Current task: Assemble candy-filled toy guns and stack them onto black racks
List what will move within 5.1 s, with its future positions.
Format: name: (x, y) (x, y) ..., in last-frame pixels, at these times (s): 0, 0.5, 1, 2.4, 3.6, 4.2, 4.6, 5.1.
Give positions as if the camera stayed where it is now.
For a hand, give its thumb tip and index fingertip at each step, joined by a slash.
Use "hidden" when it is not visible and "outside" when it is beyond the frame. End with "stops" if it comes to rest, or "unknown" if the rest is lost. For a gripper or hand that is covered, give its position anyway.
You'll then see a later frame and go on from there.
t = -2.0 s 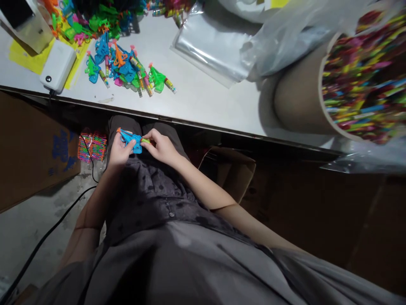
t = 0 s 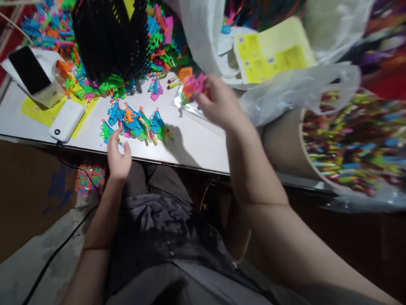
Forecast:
orange and pink toy gun: (195, 85) (169, 180) (167, 190) (143, 191) (143, 193) (146, 172) (93, 112) (96, 125)
green and orange toy gun: (185, 91) (188, 122) (188, 122) (188, 122) (188, 122) (188, 122) (188, 122) (188, 126)
green candy tube: hidden hidden (183, 185) (167, 201) (161, 193) (162, 177) (138, 155) (111, 130)
left hand: (128, 143)/(122, 126) (168, 190)/(179, 175) (168, 201)/(167, 198) (150, 197)/(152, 184) (156, 199)/(146, 194) (161, 170)/(151, 169) (109, 107)/(94, 99) (107, 126)/(93, 109)
right hand: (192, 95)/(191, 93) (175, 190)/(170, 190) (190, 182)/(185, 193) (184, 209)/(174, 205) (166, 209)/(161, 201) (169, 189)/(164, 180) (190, 139)/(189, 130) (192, 136)/(194, 136)

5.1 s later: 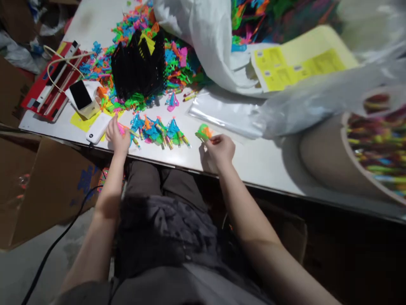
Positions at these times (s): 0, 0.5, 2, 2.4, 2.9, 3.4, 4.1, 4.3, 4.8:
green and orange toy gun: (204, 133) hidden (155, 173) (165, 192) (167, 201) (167, 203) (172, 202) (170, 196) (184, 140)
yellow and red candy tube: hidden hidden hidden (185, 155) (185, 194) (188, 199) (193, 199) (188, 194) (202, 144)
left hand: (130, 129)/(121, 117) (188, 203)/(193, 194) (163, 169)/(159, 160) (169, 184)/(164, 185) (174, 202)/(164, 194) (173, 202)/(163, 195) (177, 198)/(170, 191) (174, 194)/(167, 188) (171, 168)/(167, 158)
right hand: (209, 143)/(211, 142) (183, 213)/(183, 209) (182, 91)/(183, 92) (179, 160)/(177, 154) (178, 203)/(177, 194) (180, 206)/(176, 200) (187, 206)/(183, 201) (184, 201)/(180, 198) (194, 144)/(188, 140)

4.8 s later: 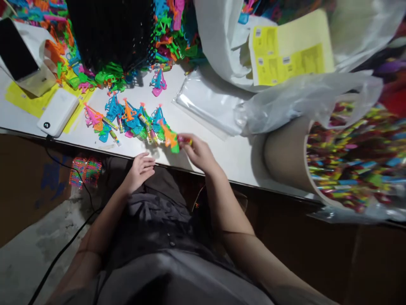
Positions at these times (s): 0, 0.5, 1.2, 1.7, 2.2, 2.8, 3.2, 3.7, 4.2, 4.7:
green and orange toy gun: (169, 137) (162, 113) stops
pink and blue toy gun: (158, 81) (158, 80) (180, 163) (158, 192) (149, 194) (150, 195) (149, 196) (150, 198) (148, 182) (152, 127)
yellow and red candy tube: (187, 141) (173, 122) stops
yellow candy tube: (162, 67) (166, 61) (228, 158) (216, 224) (177, 235) (176, 228) (173, 228) (171, 227) (167, 209) (164, 139)
left hand: (154, 171)/(148, 156) (150, 174)/(158, 174) (177, 180)/(195, 165) (167, 193)/(158, 178) (158, 200)/(154, 183) (156, 203)/(153, 191) (155, 201)/(151, 193) (156, 200)/(151, 192) (153, 186)/(149, 179) (119, 127)/(112, 113)
right hand: (180, 143)/(174, 138) (159, 94)/(153, 83) (201, 169)/(181, 158) (189, 198)/(184, 189) (164, 215)/(165, 209) (166, 209)/(166, 198) (164, 208)/(165, 202) (166, 208)/(164, 204) (160, 194)/(161, 188) (162, 136)/(157, 130)

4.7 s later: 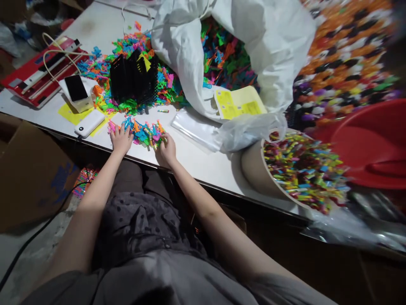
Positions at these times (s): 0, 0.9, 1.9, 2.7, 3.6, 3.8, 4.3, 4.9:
green and blue toy gun: hidden hidden hidden (186, 56) (148, 179) (141, 183) (150, 186) (155, 185)
pink and green toy gun: hidden hidden hidden hidden (172, 179) (165, 184) (162, 187) (174, 196)
blue and yellow candy tube: (163, 110) hidden hidden hidden hidden (184, 204) (187, 199) (191, 193)
left hand: (132, 134)/(129, 126) (135, 137)/(133, 130) (130, 142)/(124, 136) (124, 138)/(122, 132) (161, 176)/(161, 165) (160, 180)/(154, 168) (168, 192)/(161, 177) (170, 190)/(166, 181)

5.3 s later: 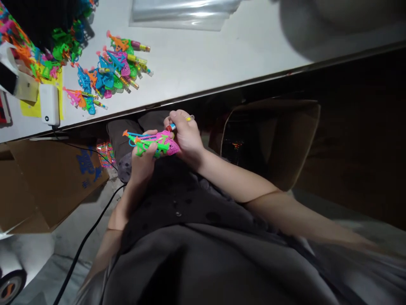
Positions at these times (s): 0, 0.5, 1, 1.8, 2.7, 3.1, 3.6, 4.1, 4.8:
green and blue toy gun: (140, 141) (136, 145) (122, 133) (123, 138) (130, 140) (129, 140) (131, 127) (122, 65) (122, 65)
pink and green toy gun: (162, 143) (163, 138) (145, 125) (107, 72) (107, 72) (107, 72) (107, 72) (107, 72) hidden
blue and yellow candy tube: (180, 123) (187, 122) (169, 113) hidden hidden hidden hidden hidden hidden
green and red candy tube: hidden hidden hidden (139, 109) (145, 130) (143, 138) (141, 123) hidden hidden
left hand: (157, 140)/(153, 130) (158, 136)/(149, 127) (136, 121)/(134, 119) (116, 135)/(115, 134) (128, 141)/(125, 142) (127, 141)/(124, 142) (125, 133)/(123, 130) (144, 140)/(146, 137) (147, 137)/(149, 134)
right hand: (173, 107)/(172, 124) (180, 103)/(182, 123) (160, 115)/(163, 116) (131, 98)/(129, 98) (148, 133)/(141, 131) (144, 142)/(140, 138) (141, 120)/(141, 125) (135, 44)/(134, 35) outside

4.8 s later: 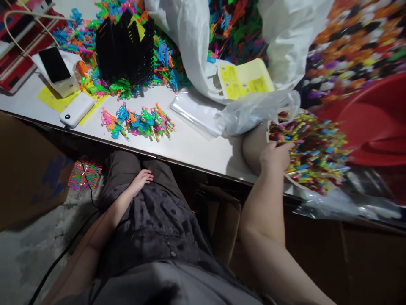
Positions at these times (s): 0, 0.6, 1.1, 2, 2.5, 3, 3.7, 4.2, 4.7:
blue and green toy gun: hidden hidden hidden hidden hidden (187, 92) (174, 164) (165, 162) (168, 165)
yellow candy tubes: hidden hidden hidden hidden hidden hidden (152, 172) (155, 176) (158, 178)
right hand: (271, 146)/(277, 144) (191, 115)/(189, 108) (153, 82)/(152, 78) (153, 82)/(154, 81) unknown

